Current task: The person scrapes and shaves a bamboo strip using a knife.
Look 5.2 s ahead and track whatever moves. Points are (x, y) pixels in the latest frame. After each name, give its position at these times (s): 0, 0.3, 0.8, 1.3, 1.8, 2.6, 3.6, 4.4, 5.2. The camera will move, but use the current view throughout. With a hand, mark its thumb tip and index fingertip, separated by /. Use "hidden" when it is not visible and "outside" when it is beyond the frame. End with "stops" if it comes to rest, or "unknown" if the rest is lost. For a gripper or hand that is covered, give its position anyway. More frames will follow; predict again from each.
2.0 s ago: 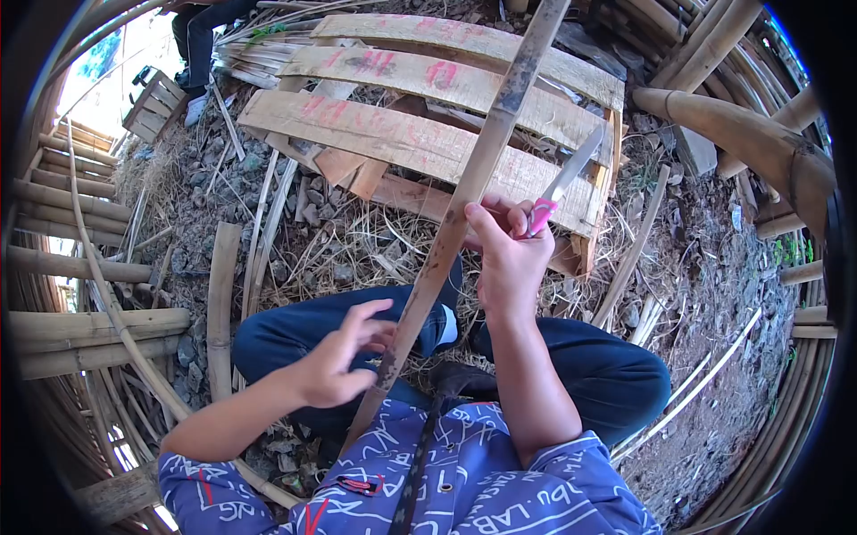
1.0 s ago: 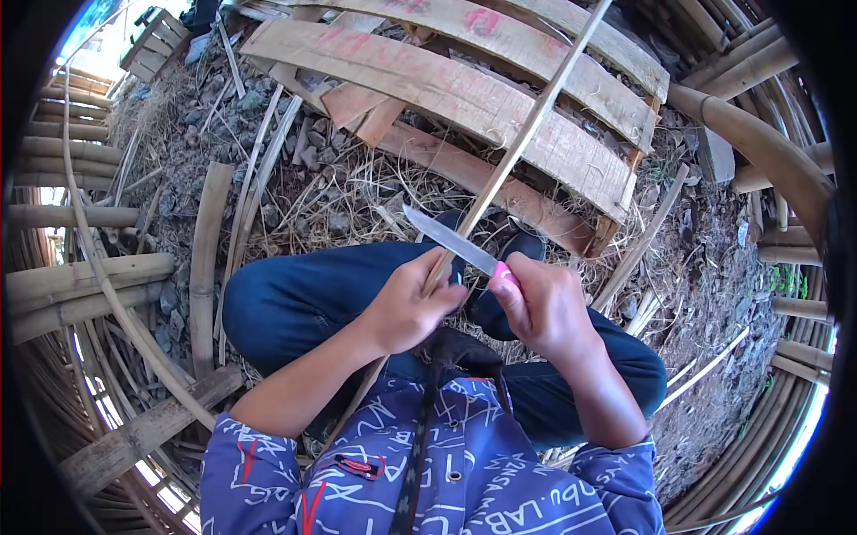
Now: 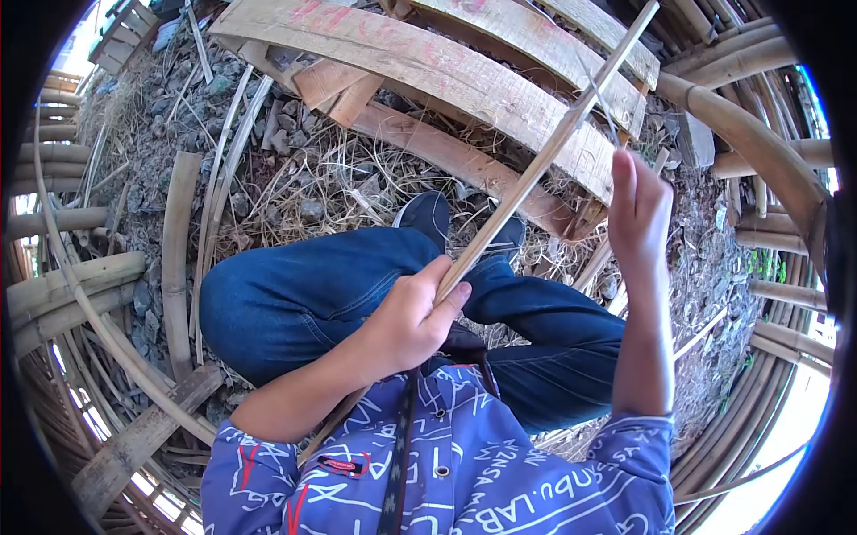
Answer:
long bamboo strip: (489, 234) (467, 241) (475, 250) (489, 237) (492, 214) (486, 223) (508, 219) (464, 238) (476, 246)
knife with pink handle: (611, 127) (471, 253) (521, 213) (595, 169) (490, 253) (512, 221) (594, 157) (481, 258) (516, 215)
left hand: (468, 283)/(455, 290) (468, 274)/(458, 286) (469, 276)/(458, 285) (474, 281)/(463, 289) (475, 274)/(470, 284) (470, 277)/(458, 287) (464, 298)/(455, 307) (473, 293)/(441, 296) (471, 301)/(457, 293)
right hand: (602, 152)/(608, 186) (479, 273)/(507, 282) (522, 235)/(553, 245) (595, 185)/(599, 210) (498, 270)/(516, 273) (512, 240)/(530, 243) (593, 174)/(603, 195) (484, 277)/(507, 284) (510, 235)/(542, 244)

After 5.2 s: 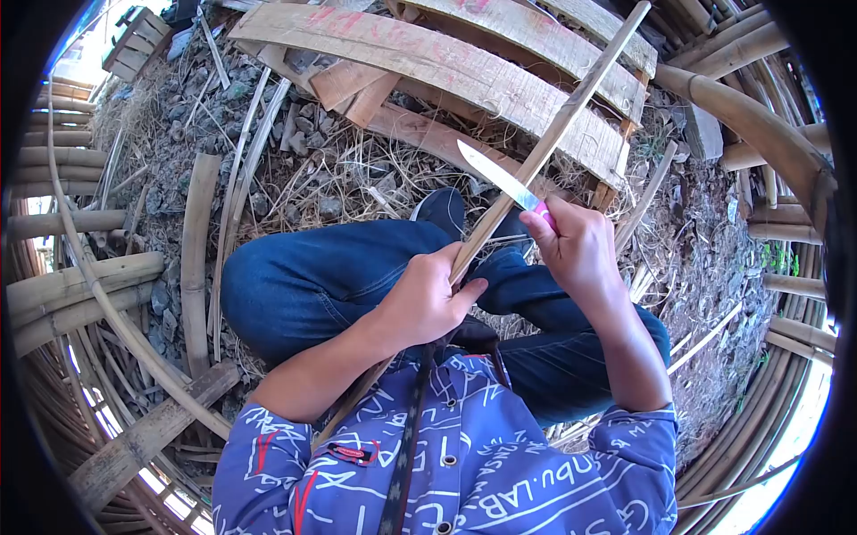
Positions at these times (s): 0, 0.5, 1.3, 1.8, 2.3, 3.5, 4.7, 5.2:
long bamboo strip: (487, 227) (500, 228) (516, 231) (533, 233) (537, 207) (500, 197) (503, 201) (511, 189)
knife with pink handle: (524, 197) (566, 158) (631, 114) (691, 97) (689, 107) (538, 168) (539, 167) (612, 124)
left hand: (484, 281)/(470, 273) (488, 294)/(469, 286) (487, 307)/(476, 293) (484, 319)/(479, 302) (477, 282)/(450, 308) (530, 253)/(485, 240) (512, 262)/(490, 237) (517, 259)/(484, 235)
right hand: (518, 214)/(549, 224) (562, 173)/(587, 193) (631, 123)/(644, 151) (695, 106)/(693, 138) (676, 104)/(654, 121) (545, 188)/(566, 195) (540, 186)/(576, 186) (615, 143)/(628, 163)

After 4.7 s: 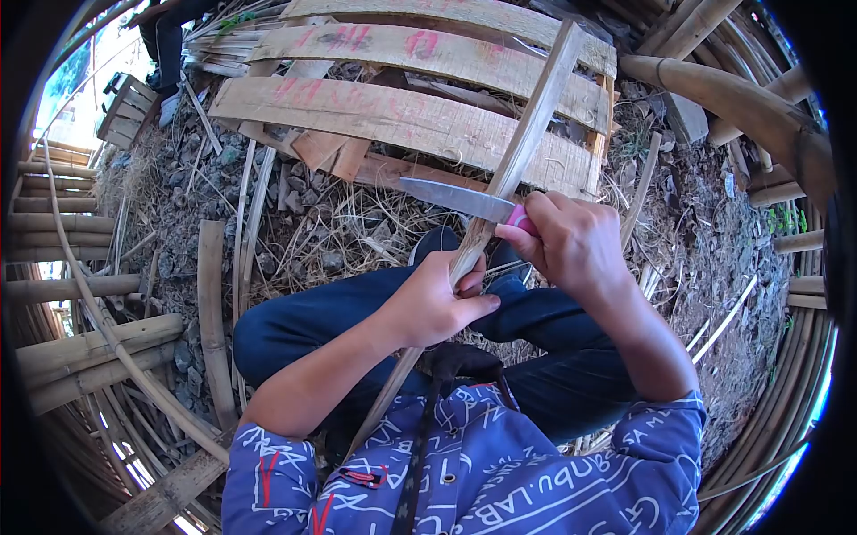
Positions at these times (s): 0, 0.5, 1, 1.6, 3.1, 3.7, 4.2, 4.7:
long bamboo strip: (471, 247) (475, 235) (475, 237) (473, 240) (462, 261) (485, 238) (493, 244) (489, 245)
knife with pink handle: (498, 210) (562, 152) (502, 209) (509, 195) (656, 93) (542, 204) (544, 209) (539, 217)
left hand: (489, 302)/(461, 284) (492, 300)/(454, 284) (491, 302)/(457, 284) (489, 295)/(458, 280) (481, 308)/(450, 292) (477, 272)/(467, 294) (491, 267)/(481, 282) (502, 281)/(481, 271)
right hand: (501, 229)/(538, 220) (565, 172)/(587, 186) (502, 230)/(538, 225) (506, 211)/(548, 207) (656, 97)/(656, 134) (548, 214)/(571, 217) (546, 224)/(574, 228) (541, 231)/(568, 231)

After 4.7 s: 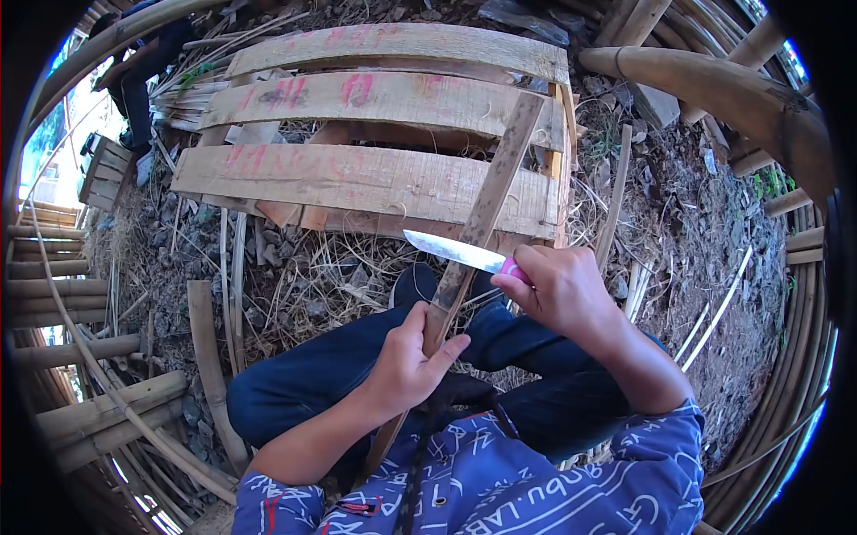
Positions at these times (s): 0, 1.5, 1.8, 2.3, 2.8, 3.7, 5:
long bamboo strip: (446, 297) (451, 302) (449, 296) (466, 319) (473, 318) (443, 323) (440, 322)
knife with pink handle: (493, 262) (478, 278) (472, 279) (565, 154) (621, 140) (481, 301) (461, 307)
left hand: (463, 333)/(443, 323) (457, 332)/(448, 328) (452, 330)/(441, 326) (468, 351)/(463, 346) (479, 350)/(470, 344) (474, 335)/(463, 334) (455, 320)/(453, 312)
right hand: (496, 278)/(527, 271) (484, 293)/(515, 290) (476, 297)/(508, 288) (570, 172)/(583, 191) (626, 150)/(627, 176) (483, 318)/(514, 308) (461, 325)/(499, 312)

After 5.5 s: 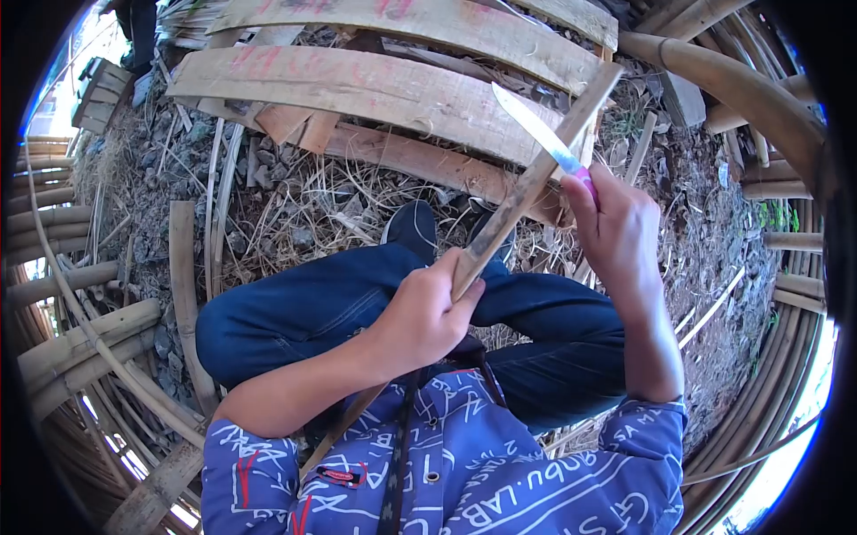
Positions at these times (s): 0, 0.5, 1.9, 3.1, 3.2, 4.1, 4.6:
long bamboo strip: (465, 274) (462, 264) (466, 265) (469, 259) (471, 261) (473, 258) (477, 268)
knife with pink handle: (562, 156) (632, 110) (657, 115) (567, 153) (583, 129) (564, 172) (593, 132)
left hand: (478, 280)/(468, 283) (471, 279)/(463, 286) (479, 275)/(466, 277) (479, 270)/(477, 276) (482, 274)/(480, 277) (486, 266)/(471, 291) (488, 285)/(476, 301)
right hand: (560, 176)/(589, 195) (634, 127)/(636, 158) (664, 129)/(655, 161) (565, 167)/(595, 185) (582, 150)/(609, 171) (570, 187)/(588, 200) (597, 146)/(616, 171)

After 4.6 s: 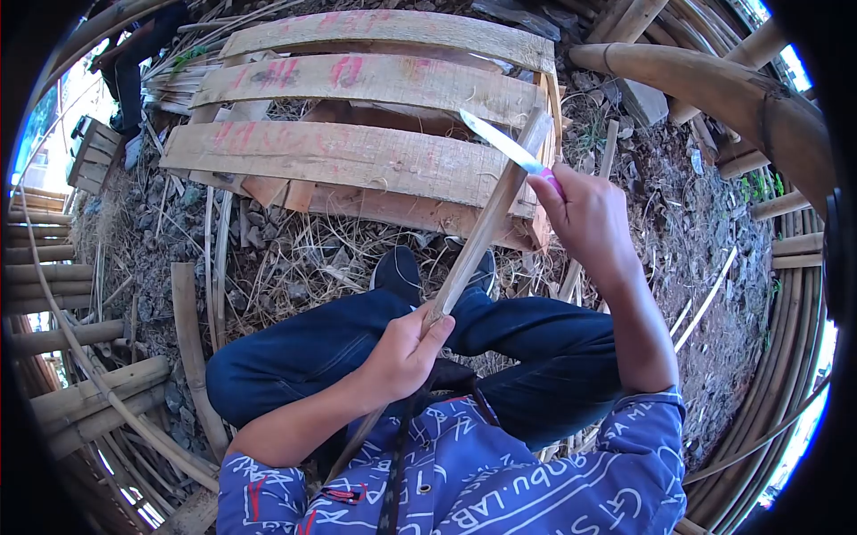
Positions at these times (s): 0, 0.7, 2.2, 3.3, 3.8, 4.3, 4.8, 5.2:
long bamboo strip: (442, 302) (434, 291) (431, 301) (428, 296) (429, 289) (428, 290) stops
knife with pink handle: (528, 162) (520, 174) (532, 175) (499, 214) (498, 209) (499, 196) (533, 151) (593, 119)
left hand: (451, 316)/(446, 331) (444, 299)/(440, 319) (438, 297)/(444, 311) (455, 311)/(438, 295) (433, 312)/(418, 294) stops
right hand: (531, 175)/(558, 192) (532, 190)/(549, 210) (544, 191)/(550, 207) (500, 227)/(531, 233) (497, 222)/(531, 230) (504, 205)/(539, 212) (527, 163)/(563, 177) (602, 128)/(611, 152)

